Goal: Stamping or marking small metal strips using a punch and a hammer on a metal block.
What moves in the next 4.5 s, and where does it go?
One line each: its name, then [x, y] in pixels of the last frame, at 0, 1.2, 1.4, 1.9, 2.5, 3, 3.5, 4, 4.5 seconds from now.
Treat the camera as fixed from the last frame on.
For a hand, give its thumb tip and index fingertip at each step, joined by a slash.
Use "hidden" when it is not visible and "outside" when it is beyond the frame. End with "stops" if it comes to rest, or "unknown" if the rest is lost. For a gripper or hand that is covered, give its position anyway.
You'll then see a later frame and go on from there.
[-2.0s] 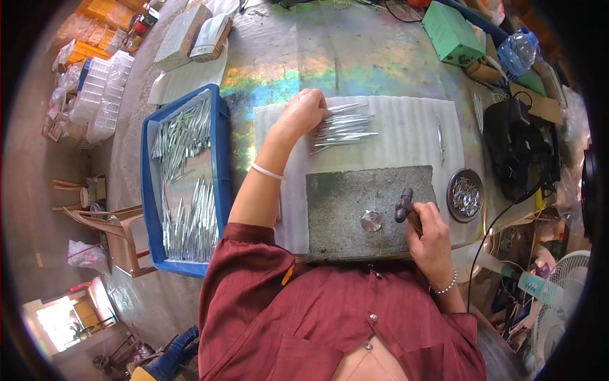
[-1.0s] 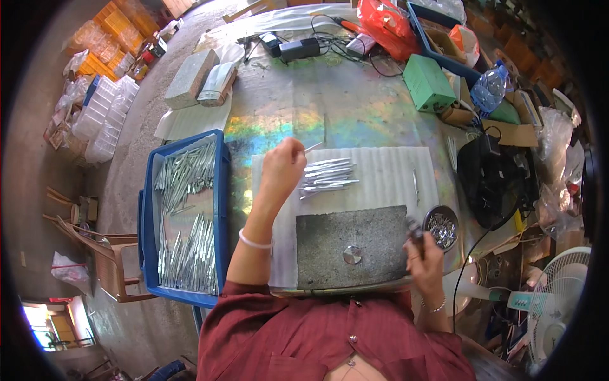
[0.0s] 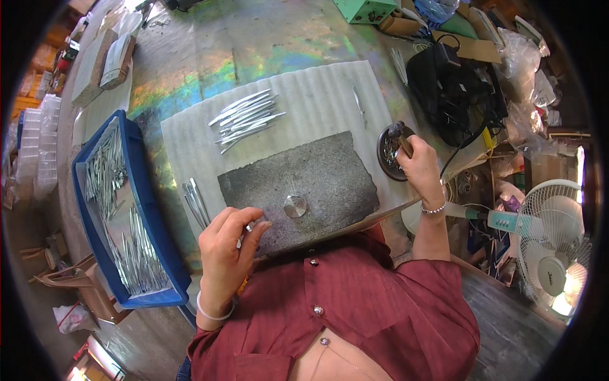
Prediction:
ball-peen hammer with wooden handle: [402, 140] [427, 146] [401, 158] [335, 197] [318, 213] [319, 205] [328, 189] [340, 196] [338, 196]
slim silver metal strip: [247, 229] [244, 208] [243, 212] [268, 204] [264, 210] [235, 212] [254, 210] [265, 210] [267, 209]
tiny metal pin: hidden hidden hidden [308, 220] [298, 215] [270, 216] hidden hidden hidden
left hand: [265, 224]/[256, 215] [267, 222]/[263, 210] [266, 224]/[265, 214] [271, 208]/[287, 205] [269, 210]/[283, 207] [241, 212]/[250, 209] [284, 214]/[286, 210] [288, 211]/[289, 210] [288, 210]/[288, 211]
right hand: [403, 149]/[409, 149] [409, 150]/[410, 154] [375, 172]/[377, 173] [310, 223]/[316, 220] [296, 221]/[309, 204] [317, 217]/[320, 187] [332, 205]/[326, 181] [334, 210]/[328, 189] [331, 213]/[327, 192]

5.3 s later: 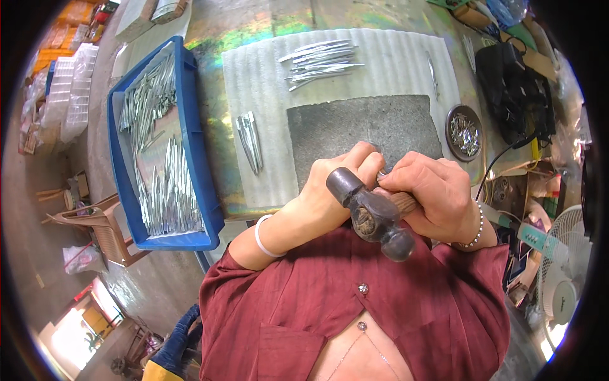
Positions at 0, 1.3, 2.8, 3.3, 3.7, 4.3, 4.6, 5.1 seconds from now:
ball-peen hammer with wooden handle: [385, 210] [414, 202] [404, 120] stops
slim silver metal strip: [380, 174] [374, 169] [329, 117] [348, 117] [375, 132] [384, 157] [386, 168] [380, 184]
slim silver metal strip with pointed tip: [432, 74] [432, 74] [432, 74] [435, 77] [445, 78] [420, 150] [408, 159] [390, 164]
left hand: [376, 179]/[374, 167] [368, 171]/[372, 166] [344, 125]/[347, 115] [373, 137]/[364, 116] [381, 156]/[384, 143] [383, 170]/[390, 150] [387, 179]/[388, 162] [387, 174]/[386, 168]
right hand: [387, 197]/[388, 183] [450, 260]/[456, 224] [442, 79]/[443, 66] [431, 58]/[431, 43] [443, 64]/[442, 62] [408, 156]/[405, 142] [397, 168]/[401, 152] [395, 142]/[401, 152]

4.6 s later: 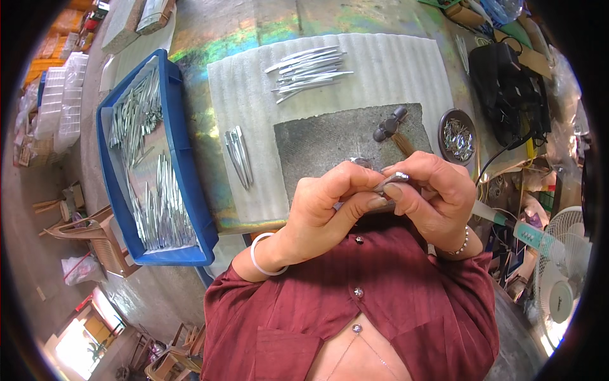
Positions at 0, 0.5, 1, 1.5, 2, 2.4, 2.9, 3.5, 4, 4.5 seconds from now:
slim silver metal strip: [377, 188] [371, 202] [378, 200] [383, 211] [397, 205] [340, 134] [355, 171] [359, 220] [356, 214] [352, 215]
slim silver metal strip with pointed tip: [400, 178] [379, 182] [386, 199] [391, 208] [403, 203] [440, 85] [423, 75] stops
left hand: [377, 198]/[379, 181] [378, 192]/[377, 186] [395, 185]/[385, 181] [404, 199]/[393, 194] [417, 188]/[405, 187] [349, 134]/[348, 124] [340, 168]/[334, 161] [361, 239]/[359, 232] [360, 232]/[357, 227] [355, 229]/[359, 226]
right hand: [388, 190]/[392, 173] [386, 162]/[392, 171] [396, 144]/[401, 160] [406, 160]/[409, 175] [423, 155]/[422, 168] [445, 49]/[441, 60] [391, 192]/[377, 156] [362, 201]/[360, 199] [356, 192]/[358, 193] [352, 190]/[349, 192]

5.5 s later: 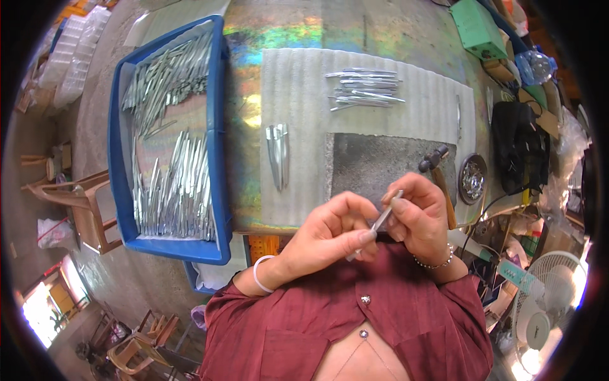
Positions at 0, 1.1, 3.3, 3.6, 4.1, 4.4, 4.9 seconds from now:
ball-peen hammer with wooden handle: [437, 173] [439, 173] [486, 183] [464, 180] [459, 188] [451, 197] [411, 197]
slim silver metal strip: hidden hidden [372, 180] [389, 181] [390, 180] [385, 181] [351, 171]
tiny metal pin: hidden hidden [465, 188] [429, 205] [420, 205] [416, 198] [386, 195]
left hand: [366, 230]/[372, 217] [316, 115]/[310, 102] [383, 195]/[383, 188] [402, 197]/[410, 187] [393, 182]/[404, 185] [391, 181]/[401, 183] [361, 177]/[366, 175]
right hand: [390, 205]/[386, 202] [444, 195]/[450, 170] [470, 194]/[469, 180] [438, 201]/[439, 188] [425, 205]/[426, 200] [415, 204]/[424, 195] [406, 208]/[415, 178]

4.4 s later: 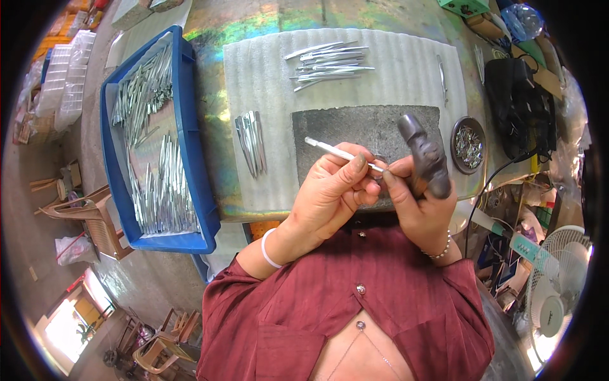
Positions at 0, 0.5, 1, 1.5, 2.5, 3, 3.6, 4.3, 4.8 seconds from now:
ball-peen hammer with wooden handle: [425, 166] [384, 170] [429, 151] [427, 156] [430, 193] [430, 184] [451, 231] [443, 259] [444, 232]
slim silver metal strip: [344, 155] [304, 150] [335, 158] [336, 159] [390, 205] [387, 186] [387, 184] [388, 184] [381, 183]
tiny metal pin: [384, 170] [348, 170] hidden hidden hidden hidden hidden hidden hidden
left hand: [351, 155]/[364, 156] [316, 155]/[323, 151] [360, 167]/[364, 166] [361, 166]/[363, 165] [367, 183]/[380, 170] [371, 178]/[378, 172] [370, 179]/[377, 173] [372, 179]/[375, 176] [367, 170]/[372, 166]
right hand: [385, 177]/[393, 166] [382, 182]/[387, 149] [422, 172]/[421, 142] [411, 179]/[408, 156] [397, 216]/[401, 201] [425, 203]/[433, 170] [442, 244]/[455, 211] [448, 272]/[467, 240] [454, 243]/[454, 210]

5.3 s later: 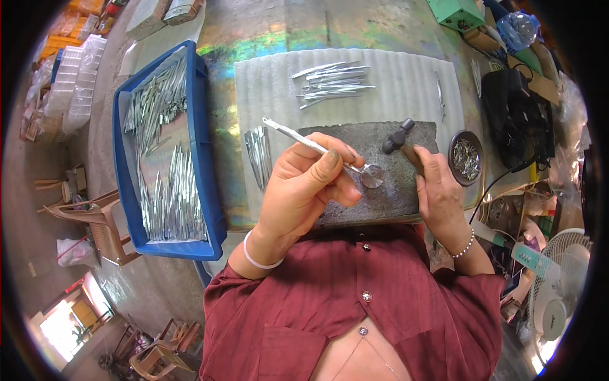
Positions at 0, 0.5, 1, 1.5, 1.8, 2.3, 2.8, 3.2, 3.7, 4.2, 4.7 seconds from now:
slim silver metal strip: [312, 145] [318, 170] [371, 184] [374, 194] [375, 198] [378, 211] [389, 217] [396, 218] [382, 185] [346, 171] [368, 214]
slim silver metal strip with pointed tip: [440, 94] [440, 85] [424, 188] [394, 186] [388, 185] [383, 209] [395, 216] [402, 217] [443, 156] [440, 96] [440, 96]
left hand: [328, 152]/[344, 152] [335, 178]/[339, 155] [376, 196]/[388, 175] [378, 205]/[373, 194] [378, 212]/[371, 207] [393, 191]/[381, 193] [408, 197]/[394, 205] [417, 197]/[402, 206] [393, 180]/[389, 177] [331, 165]/[329, 159] [364, 233]/[360, 223]
right hand: [422, 178]/[420, 149] [442, 88]/[443, 74] [421, 182]/[417, 176] [384, 197]/[389, 183] [385, 197]/[392, 191] [389, 157]/[396, 174] [408, 166]/[410, 183] [420, 170]/[420, 186] [457, 115]/[450, 129] [409, 172]/[402, 141] [369, 207]/[363, 199]

